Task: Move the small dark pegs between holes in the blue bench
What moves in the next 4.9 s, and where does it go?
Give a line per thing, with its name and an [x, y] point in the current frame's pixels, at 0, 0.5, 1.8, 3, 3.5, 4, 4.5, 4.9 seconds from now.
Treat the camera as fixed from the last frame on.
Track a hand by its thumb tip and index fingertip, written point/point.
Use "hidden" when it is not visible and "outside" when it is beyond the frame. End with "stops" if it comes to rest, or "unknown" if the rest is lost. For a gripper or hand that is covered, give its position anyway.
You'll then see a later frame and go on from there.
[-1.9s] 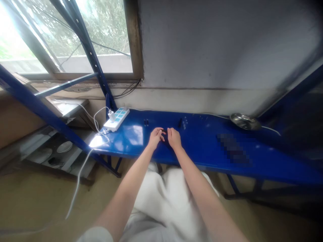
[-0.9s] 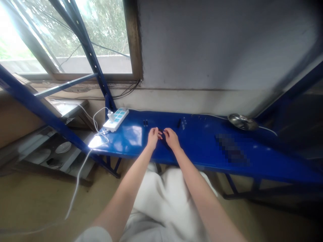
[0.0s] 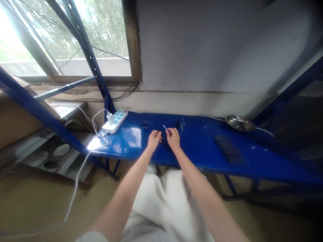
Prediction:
small black peg sleeve: [159, 134] [161, 135] [177, 130] [178, 128] stops
small silvery pin: [166, 128] [182, 133] [182, 133] [184, 130] stops
small black peg sleeve: [146, 124] [146, 124] [146, 124] [145, 123] [146, 123] [159, 121] [158, 128] [155, 126]
small silvery pin: [146, 127] [146, 127] [146, 127] [145, 127] [146, 126] [165, 122] [161, 130] [163, 127]
left hand: [161, 132]/[160, 134] [164, 135]/[162, 136] [179, 132]/[176, 133] [146, 125]/[147, 122] [145, 124]/[146, 124] [158, 119]/[158, 120] [159, 127]/[158, 127] [156, 123]/[155, 128]
right hand: [167, 131]/[166, 131] [182, 133]/[183, 133] [182, 133]/[183, 134] [187, 133]/[188, 131] [187, 133]/[188, 131] [183, 128]/[183, 133] [166, 124]/[167, 134] [164, 127]/[163, 130]

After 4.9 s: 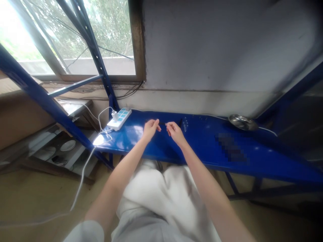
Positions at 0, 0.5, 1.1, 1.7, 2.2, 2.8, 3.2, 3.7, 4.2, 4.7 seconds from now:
small black peg sleeve: [158, 123] [161, 123] [159, 124] [178, 129] [179, 129] stops
small silvery pin: [166, 124] [165, 127] [171, 125] [186, 133] stops
small black peg sleeve: [147, 122] [147, 122] [147, 122] [147, 122] [147, 122] [147, 122] [147, 122] [148, 122] [151, 125] [160, 129]
small silvery pin: [147, 124] [147, 124] [147, 124] [147, 124] [147, 124] [147, 124] [148, 125] [150, 126] [152, 127] [162, 131]
left hand: [159, 120]/[159, 126] [164, 125]/[162, 123] [162, 124]/[160, 124] [180, 131]/[179, 131] [180, 131]/[179, 131] [180, 132]/[176, 131] [160, 115]/[160, 112] [150, 120]/[148, 118] [150, 124]/[152, 125] [157, 123]/[160, 127]
right hand: [167, 125]/[166, 127] [166, 128]/[165, 127] [173, 128]/[173, 129] [186, 133]/[186, 134] [186, 133]/[185, 135] [186, 134]/[186, 134] [188, 132]/[191, 130] [190, 132]/[191, 130] [187, 131]/[186, 132] [164, 127]/[163, 136]

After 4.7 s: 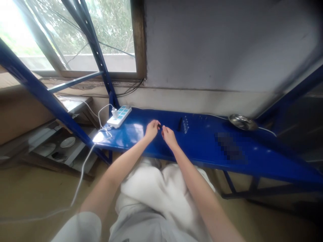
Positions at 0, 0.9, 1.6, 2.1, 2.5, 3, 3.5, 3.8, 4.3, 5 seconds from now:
small black peg sleeve: [159, 127] [156, 123] [158, 121] [177, 130] [177, 131] [178, 131] [165, 125] [153, 125] [154, 126] [159, 128]
small silvery pin: [161, 129] [162, 126] [168, 124] [186, 134] [185, 135] [186, 135] [187, 130] [170, 122] [161, 126] [162, 129]
left hand: [157, 121]/[160, 125] [155, 119]/[157, 124] [161, 118]/[159, 119] [181, 131]/[178, 131] [180, 133]/[177, 134] [178, 133]/[181, 129] [166, 125]/[166, 124] [152, 124]/[151, 123] [153, 126]/[153, 125] [157, 129]/[159, 127]
right hand: [163, 125]/[163, 134] [164, 126]/[164, 130] [168, 128]/[168, 128] [185, 134]/[186, 135] [185, 134]/[185, 135] [185, 135]/[186, 136] [186, 131]/[186, 131] [171, 127]/[168, 125] [164, 129]/[161, 127] [164, 130]/[162, 127]

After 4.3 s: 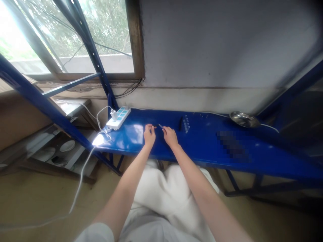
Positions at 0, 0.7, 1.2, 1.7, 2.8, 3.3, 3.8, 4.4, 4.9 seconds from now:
small black peg sleeve: [154, 127] [160, 129] [162, 128] [159, 123] [151, 121] stops
small silvery pin: [161, 126] [163, 130] [164, 129] [160, 125] [151, 125] stops
left hand: [153, 127]/[153, 126] [158, 130]/[159, 127] [162, 130]/[161, 128] [161, 126]/[159, 127] [151, 124]/[151, 124] [151, 125]/[151, 125] [151, 126]/[148, 127] [169, 136]/[173, 130] [177, 131]/[182, 124]
right hand: [164, 129]/[161, 128] [165, 130]/[162, 128] [165, 130]/[162, 128] [165, 131]/[164, 125] [166, 130]/[163, 128] [166, 130]/[163, 128] [166, 131]/[163, 128] [186, 128]/[186, 130] [187, 132]/[189, 130]

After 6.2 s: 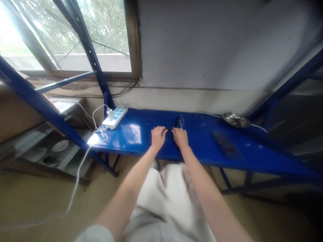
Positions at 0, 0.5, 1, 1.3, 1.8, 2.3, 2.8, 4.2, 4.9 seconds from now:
small black peg sleeve: [177, 124] [177, 124] [177, 124] [177, 124] [177, 124] [177, 124] [177, 124] [176, 125] [159, 132]
small black peg sleeve: [167, 130] [168, 130] [170, 133] [170, 132] [153, 119] stops
small silvery pin: [172, 130] [171, 132] [172, 134] [172, 133] [153, 123] stops
left hand: [166, 130]/[166, 129] [167, 131]/[167, 130] [170, 134]/[171, 134] [169, 132]/[170, 132] [155, 117]/[154, 119] [152, 116]/[153, 118] [152, 119]/[152, 118] [174, 129]/[178, 124] [163, 129]/[162, 129]
right hand: [173, 131]/[172, 129] [172, 131]/[173, 133] [174, 133]/[173, 134] [173, 133]/[173, 134] [173, 133]/[171, 133] [173, 132]/[171, 133] [173, 132]/[172, 134] [178, 132]/[179, 128] [178, 129]/[178, 129]

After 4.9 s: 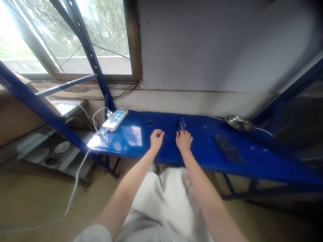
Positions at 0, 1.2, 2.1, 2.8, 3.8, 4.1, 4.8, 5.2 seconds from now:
small black peg sleeve: [159, 134] [163, 131] [165, 133] [166, 126] [155, 124] stops
small silvery pin: [182, 131] [170, 133] [167, 135] [166, 128] [155, 126] stops
left hand: [163, 132]/[162, 132] [162, 133]/[163, 129] [162, 133]/[164, 131] [156, 132]/[157, 129] [153, 133]/[154, 131] [153, 133]/[154, 131] [165, 135]/[166, 130] [174, 132]/[176, 123]
right hand: [179, 132]/[179, 132] [173, 134]/[170, 131] [169, 136]/[166, 132] [165, 129]/[166, 129] [156, 127]/[156, 127] [155, 127]/[156, 126] [184, 132]/[183, 131] [181, 130]/[183, 129]

